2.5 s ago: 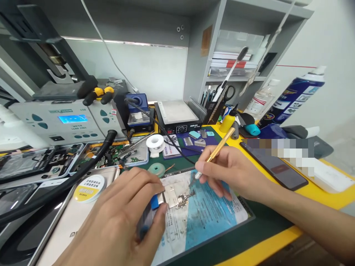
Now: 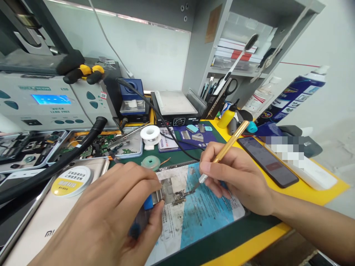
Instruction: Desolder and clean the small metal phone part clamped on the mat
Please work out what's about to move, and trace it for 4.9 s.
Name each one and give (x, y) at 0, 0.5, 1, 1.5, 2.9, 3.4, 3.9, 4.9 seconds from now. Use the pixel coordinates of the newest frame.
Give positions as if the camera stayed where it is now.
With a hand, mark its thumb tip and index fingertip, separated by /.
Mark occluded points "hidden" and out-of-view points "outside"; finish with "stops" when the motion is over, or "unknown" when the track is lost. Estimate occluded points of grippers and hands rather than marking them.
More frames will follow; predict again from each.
gold-handled craft knife: (225, 150) (221, 150) (223, 147) (242, 115) (195, 132) (193, 139) (191, 138) (197, 149)
left hand: (155, 197)/(160, 195) (157, 198)/(162, 191) (156, 200)/(159, 190) (120, 169)/(125, 166) unknown
right hand: (197, 162)/(209, 172) (191, 172)/(208, 173) (194, 158)/(207, 167) (213, 119)/(221, 135) (201, 132)/(196, 133) (199, 141)/(195, 143) (198, 142)/(195, 141) (234, 191)/(221, 190)

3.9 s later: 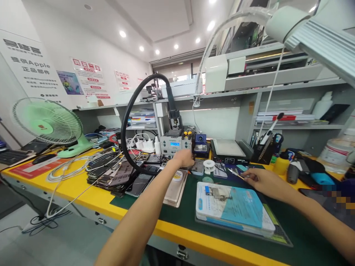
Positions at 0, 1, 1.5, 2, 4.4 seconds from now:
silver tweezers: hidden hidden hidden (264, 150) (253, 178)
left hand: (196, 164)/(192, 159) (248, 191)/(236, 184) (124, 183)/(114, 177) (123, 184)/(109, 177) (199, 193)/(202, 187)
right hand: (244, 178)/(242, 177) (239, 180)/(241, 188) unknown

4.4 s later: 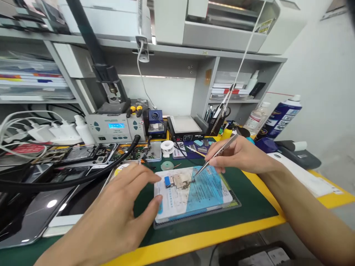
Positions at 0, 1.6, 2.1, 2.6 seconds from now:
right hand: (208, 164)/(206, 163) (206, 171)/(203, 170) stops

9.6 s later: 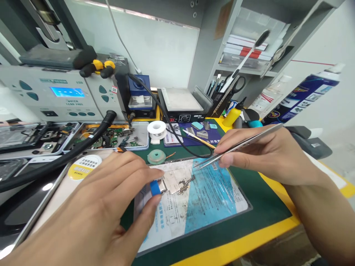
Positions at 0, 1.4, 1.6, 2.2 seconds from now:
small metal phone part with blue clamp: (169, 185) (205, 188) stops
silver tweezers: (239, 146) (238, 145) (244, 144) (228, 163)
left hand: (155, 198)/(162, 181) outside/(256, 259) (185, 263)/(193, 265) (145, 192)/(146, 195)
right hand: (219, 163)/(217, 156) (234, 159)/(220, 149) (231, 164)/(218, 153) (223, 169)/(215, 167)

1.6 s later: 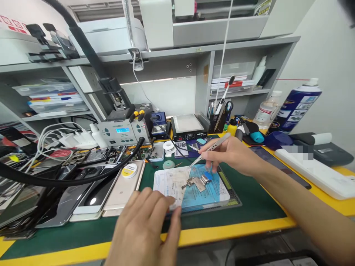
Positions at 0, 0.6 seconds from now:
silver tweezers: (211, 149) (200, 161)
left hand: (175, 210)/(177, 208) (156, 173)/(157, 176)
right hand: (200, 160)/(200, 157) (192, 162)/(198, 165)

